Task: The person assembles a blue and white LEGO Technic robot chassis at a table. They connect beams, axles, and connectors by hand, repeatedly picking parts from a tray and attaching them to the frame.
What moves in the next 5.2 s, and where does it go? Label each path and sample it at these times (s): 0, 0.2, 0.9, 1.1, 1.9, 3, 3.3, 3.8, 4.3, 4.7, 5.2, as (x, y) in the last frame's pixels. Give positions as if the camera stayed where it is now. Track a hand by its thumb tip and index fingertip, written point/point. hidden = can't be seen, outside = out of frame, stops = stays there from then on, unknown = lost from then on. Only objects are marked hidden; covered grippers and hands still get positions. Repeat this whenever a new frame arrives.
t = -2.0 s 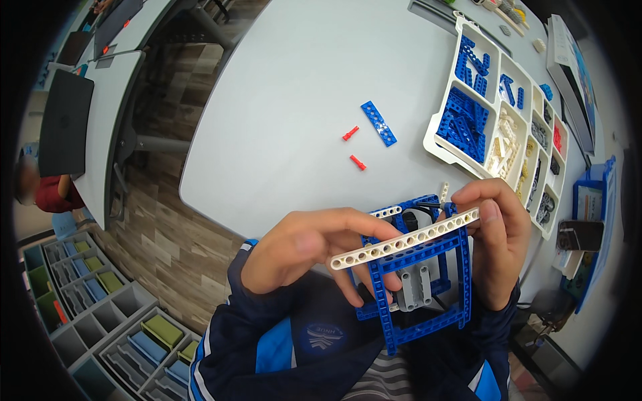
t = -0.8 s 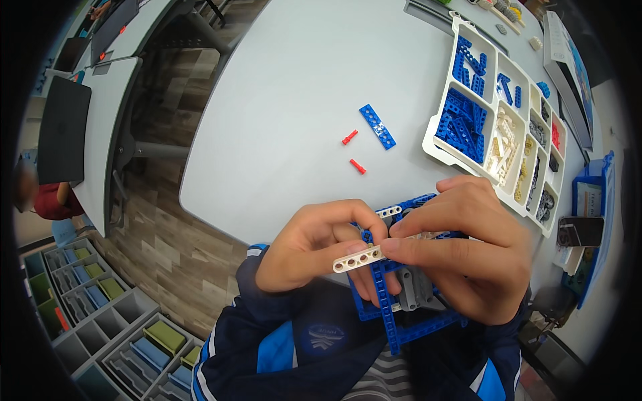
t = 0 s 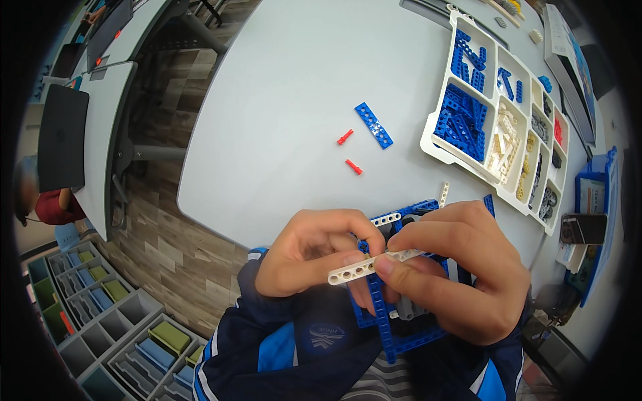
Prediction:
blue LEGO chassis with grey motor: (406, 291) (406, 293) (401, 308) (407, 287) (408, 277) (409, 273) (410, 267) (406, 269) (408, 270) stops
long white LEGO beam: (399, 258) (399, 262) (404, 249) (418, 225) (411, 210) (413, 205) (414, 198) (412, 199) (397, 197) (403, 205) (412, 202)
left hand: (355, 256)/(376, 252) (358, 257)/(377, 255) (363, 242)/(400, 229) (368, 238)/(402, 226) (364, 219)/(393, 229) (370, 218)/(395, 228) (367, 211)/(396, 222) (361, 208)/(388, 219) (340, 215)/(375, 203) (351, 221)/(382, 211) (330, 221)/(362, 204)
right hand: (391, 281)/(387, 266) (394, 284)/(384, 272) (451, 240)/(446, 198) (460, 207)/(448, 188) (465, 177)/(430, 185) (464, 178)/(433, 181) (469, 173)/(431, 176) (468, 180)/(428, 177) (471, 187)/(427, 178) (466, 191)/(432, 183) (498, 190)/(451, 171)

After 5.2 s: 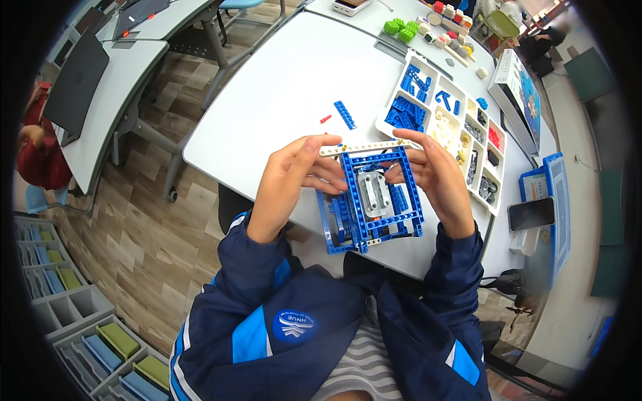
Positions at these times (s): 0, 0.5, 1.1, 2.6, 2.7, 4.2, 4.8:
red LEGO connector pin: (325, 118) (325, 118) (325, 118) hidden hidden (332, 253) hidden
red LEGO connector pin: (329, 136) (329, 136) (329, 136) (364, 287) (362, 287) hidden hidden
left hand: (318, 141)/(336, 146) (308, 150)/(311, 140) (327, 135)/(326, 132) (355, 297)/(366, 280) (353, 297)/(362, 278) (345, 265)/(343, 245) (348, 263)/(347, 245)
right hand: (427, 137)/(396, 136) (431, 211)/(404, 204) (419, 227)/(399, 212) (366, 291)/(362, 281) (364, 288)/(358, 280) (359, 239)/(342, 246) (355, 243)/(338, 249)

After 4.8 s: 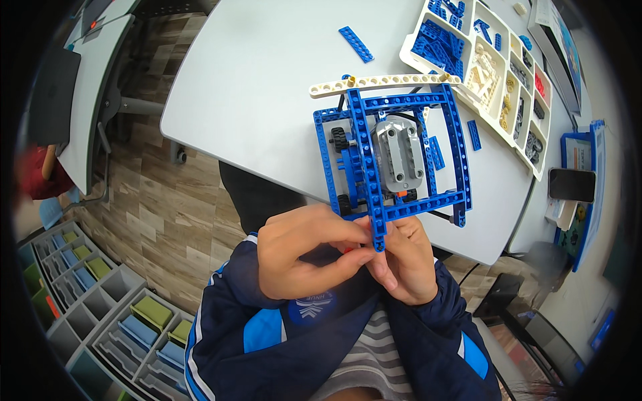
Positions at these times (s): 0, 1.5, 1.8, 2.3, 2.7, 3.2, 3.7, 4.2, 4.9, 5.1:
blue LEGO chassis with grey motor: (394, 160) (393, 160) (392, 161) (382, 163) (384, 159) (392, 161) (386, 160) (381, 150) (373, 157) (375, 156)
long white LEGO beam: (386, 81) (385, 85) (383, 85) (375, 85) (392, 73) (404, 69) (393, 74) (384, 71) (376, 78) (379, 77)
red LEGO connector pin: hidden (383, 248) (387, 247) (413, 239) (426, 234) (429, 236) (419, 232) (422, 220) (416, 224) (418, 225)
left hand: (368, 252)/(366, 233) (371, 246)/(366, 240) (371, 246)/(366, 240) (379, 250)/(370, 239) (390, 243)/(382, 229) (391, 243)/(381, 230) (380, 242)/(383, 226) (383, 228)/(400, 222) (377, 225)/(393, 216) (378, 225)/(391, 216)
right hand: (378, 221)/(355, 231) (371, 260)/(362, 234) (376, 254)/(361, 234) (401, 257)/(382, 227) (441, 246)/(419, 227) (449, 242)/(430, 233) (451, 241)/(424, 202) (406, 234)/(431, 187) (395, 229)/(401, 226) (405, 228)/(407, 224)

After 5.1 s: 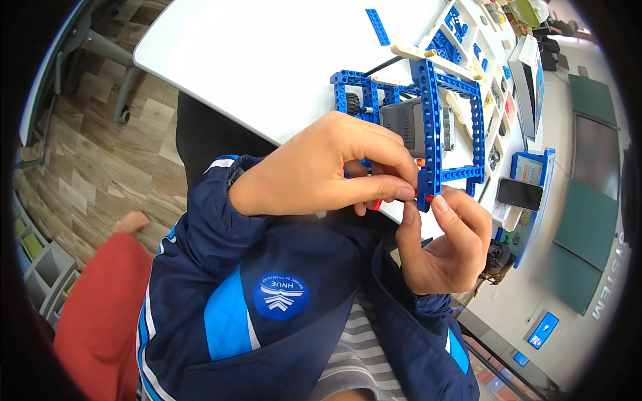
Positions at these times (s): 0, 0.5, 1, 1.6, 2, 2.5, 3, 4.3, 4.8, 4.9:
blue LEGO chassis with grey motor: (411, 128) (411, 132) (417, 124) (416, 122) (414, 123) (407, 124) (403, 119) (391, 116) (379, 96) (393, 102)
long white LEGO beam: (437, 62) (437, 65) (419, 67) (419, 62) (417, 62) (407, 60) (404, 54) (396, 50) (389, 33) (405, 39)
red LEGO connector pin: (376, 206) (373, 209) hidden hidden hidden hidden (319, 180) hidden hidden hidden
red LEGO connector pin: (429, 199) (416, 198) hidden hidden hidden hidden hidden hidden hidden hidden
left hand: (403, 194)/(410, 188) (400, 197)/(408, 186) (364, 190)/(373, 180) (358, 182)/(366, 175) (355, 182)/(361, 174) (340, 173)/(345, 170) (332, 165)/(338, 156) (319, 152)/(320, 148) (308, 123)/(313, 113) (318, 132)/(325, 117)
right hand: (409, 204)/(440, 194) (400, 207)/(431, 199) (384, 198)/(408, 195) (386, 197)/(404, 198) (386, 197)/(406, 196) (376, 204)/(400, 201) (373, 201)/(395, 197) (352, 202)/(379, 188) (342, 179)/(370, 165) (364, 182)/(386, 158)

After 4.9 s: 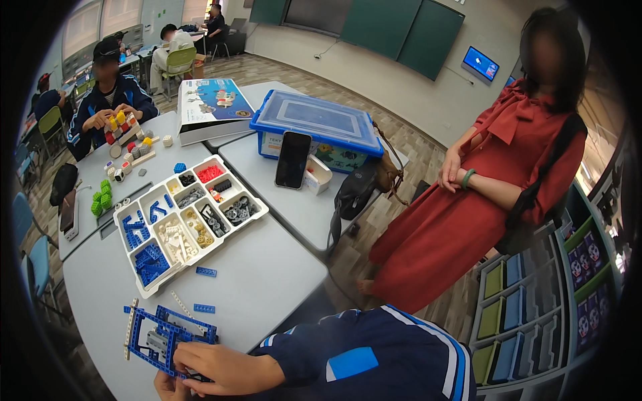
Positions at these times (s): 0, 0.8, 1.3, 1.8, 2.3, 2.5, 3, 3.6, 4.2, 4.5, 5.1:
left hand: (182, 377)/(181, 364) (173, 385)/(187, 383) (189, 362)/(189, 381) (180, 360)/(183, 380) (166, 356)/(172, 353) (158, 356)/(175, 358) (163, 356)/(192, 373) (180, 375)/(187, 363) (188, 376)/(190, 355) (188, 375)/(189, 355) (197, 369)/(200, 370)
right hand: (190, 383)/(180, 370) (188, 367)/(187, 375) (190, 365)/(196, 386) (186, 362)/(182, 376) (181, 359)/(183, 370) (183, 360)/(187, 369) (187, 362)/(195, 374) (190, 371)/(191, 365) (192, 379)/(183, 366) (196, 381)/(187, 368) (194, 377)/(188, 368)

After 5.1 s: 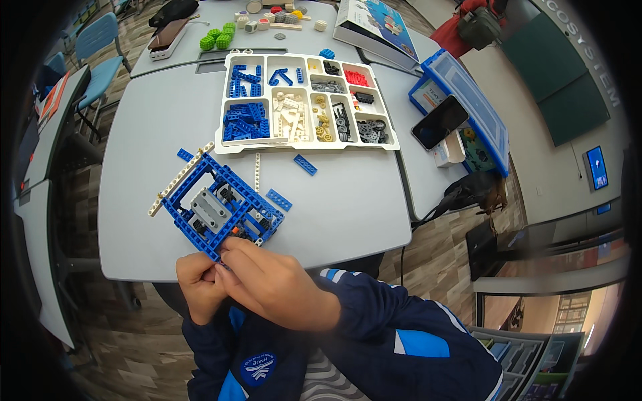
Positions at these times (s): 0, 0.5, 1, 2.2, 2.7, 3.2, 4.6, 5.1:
long white LEGO beam: (180, 178) (175, 173) (175, 173) (175, 173) (175, 173) (175, 174) (173, 168) (180, 160)
left hand: (224, 259)/(225, 261) (218, 252)/(219, 256) (224, 253)/(222, 259) (213, 254)/(226, 243) (213, 256)/(214, 227) (217, 260)/(226, 226) (185, 239)/(194, 249) (208, 270)/(219, 267)
right hand: (225, 273)/(226, 261) (238, 276)/(225, 255) (238, 278)/(220, 257) (235, 275)/(220, 257) (222, 264)/(231, 254) (219, 263)/(225, 254) (235, 251)/(237, 243) (255, 250)/(245, 237)

